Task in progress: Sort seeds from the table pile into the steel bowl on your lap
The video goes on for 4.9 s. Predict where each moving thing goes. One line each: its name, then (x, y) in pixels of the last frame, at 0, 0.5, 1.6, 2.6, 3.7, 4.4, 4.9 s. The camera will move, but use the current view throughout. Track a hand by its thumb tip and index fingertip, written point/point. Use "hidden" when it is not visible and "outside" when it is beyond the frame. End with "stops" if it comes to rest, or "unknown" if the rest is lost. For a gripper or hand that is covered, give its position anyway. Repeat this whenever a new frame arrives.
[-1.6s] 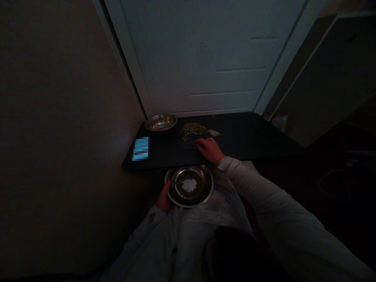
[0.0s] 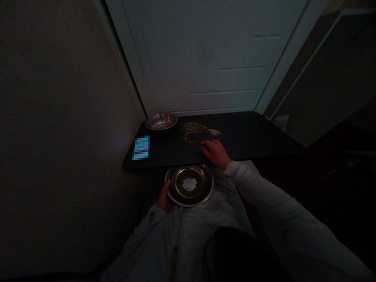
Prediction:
right hand: (202, 148)/(199, 145) (202, 146)/(199, 144) (204, 146)/(201, 144) (205, 140)/(203, 138) (207, 148)/(206, 148) (204, 151)/(203, 151) (203, 152)/(202, 151)

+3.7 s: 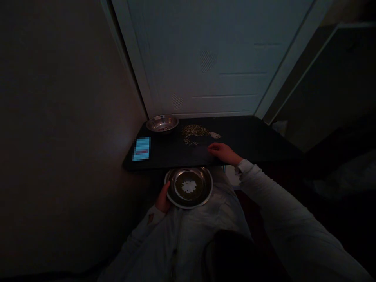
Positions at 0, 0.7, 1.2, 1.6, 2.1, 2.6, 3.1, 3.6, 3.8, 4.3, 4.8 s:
clear plastic scraper: (202, 150) (199, 153) (197, 155) (194, 155) (197, 151) (192, 143) (188, 149) (189, 157) (189, 158) (207, 134) (204, 140)
right hand: (209, 151)/(208, 151) (206, 154)/(204, 154) (204, 154)/(203, 154) (201, 156)/(200, 156) (203, 150)/(201, 150) (198, 144)/(198, 144) (195, 148)/(193, 148) (195, 155)/(193, 155) (195, 156)/(194, 156) (215, 135)/(213, 135) (210, 138)/(209, 139)

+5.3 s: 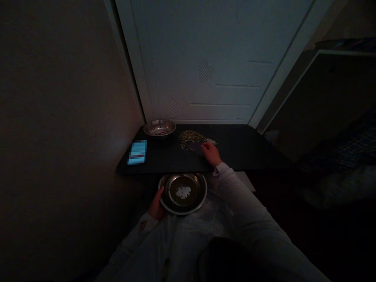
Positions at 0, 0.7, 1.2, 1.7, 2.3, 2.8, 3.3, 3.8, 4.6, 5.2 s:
clear plastic scraper: (196, 147) (193, 148) (189, 148) (188, 150) (193, 151) (193, 150) (192, 150) (189, 149) (186, 152) (186, 152)
right hand: (202, 146)/(201, 147) (199, 148)/(197, 148) (195, 146)/(193, 146) (194, 148)/(191, 148) (199, 147)/(197, 149) (200, 147)/(198, 148) (198, 148)/(196, 149) (195, 147)/(193, 147) (192, 149)/(190, 148) (192, 150)/(190, 149)

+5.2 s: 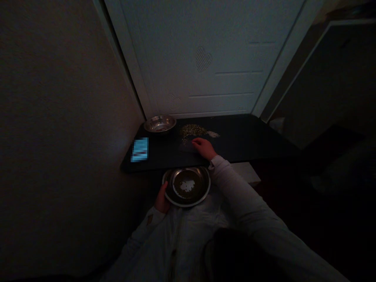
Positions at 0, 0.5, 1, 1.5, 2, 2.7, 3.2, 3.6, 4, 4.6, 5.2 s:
clear plastic scraper: (187, 146) (187, 146) (184, 148) (183, 152) (181, 154) (180, 159) (200, 136) (201, 136) (196, 141) (193, 145) (186, 145)
right hand: (193, 143)/(191, 143) (192, 144)/(191, 144) (191, 145)/(190, 146) (189, 148)/(188, 148) (187, 150)/(186, 151) (186, 156)/(185, 155) (209, 137)/(209, 138) (207, 135)/(207, 135) (201, 140)/(200, 139) (199, 142)/(198, 142) (192, 144)/(190, 143)

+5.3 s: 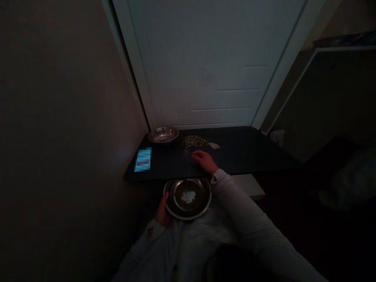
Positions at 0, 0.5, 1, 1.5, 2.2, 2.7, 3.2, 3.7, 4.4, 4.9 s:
clear plastic scraper: (187, 158) (184, 165) (184, 170) (187, 159) (201, 149) (201, 151) (199, 154) (199, 155) (199, 154) (198, 157)
right hand: (193, 156)/(192, 156) (191, 161)/(189, 161) (190, 167)/(190, 167) (195, 158)/(194, 158) (208, 148)/(208, 149) (208, 150)/(207, 150) (205, 153)/(205, 153) (205, 153)/(205, 154) (206, 152)/(205, 153) (203, 155)/(203, 155)

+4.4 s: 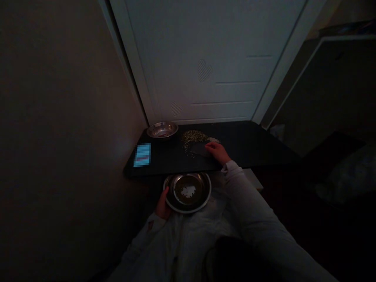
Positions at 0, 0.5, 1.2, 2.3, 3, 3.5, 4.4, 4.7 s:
clear plastic scraper: (199, 149) (197, 152) (190, 157) (190, 159) (196, 152) (202, 149) (202, 153) (201, 153)
right hand: (206, 147)/(205, 148) (203, 149)/(202, 150) (197, 155)/(196, 155) (197, 157)/(195, 157) (203, 149)/(202, 149) (208, 149)/(207, 149) (208, 151)/(208, 152) (208, 152)/(207, 153)

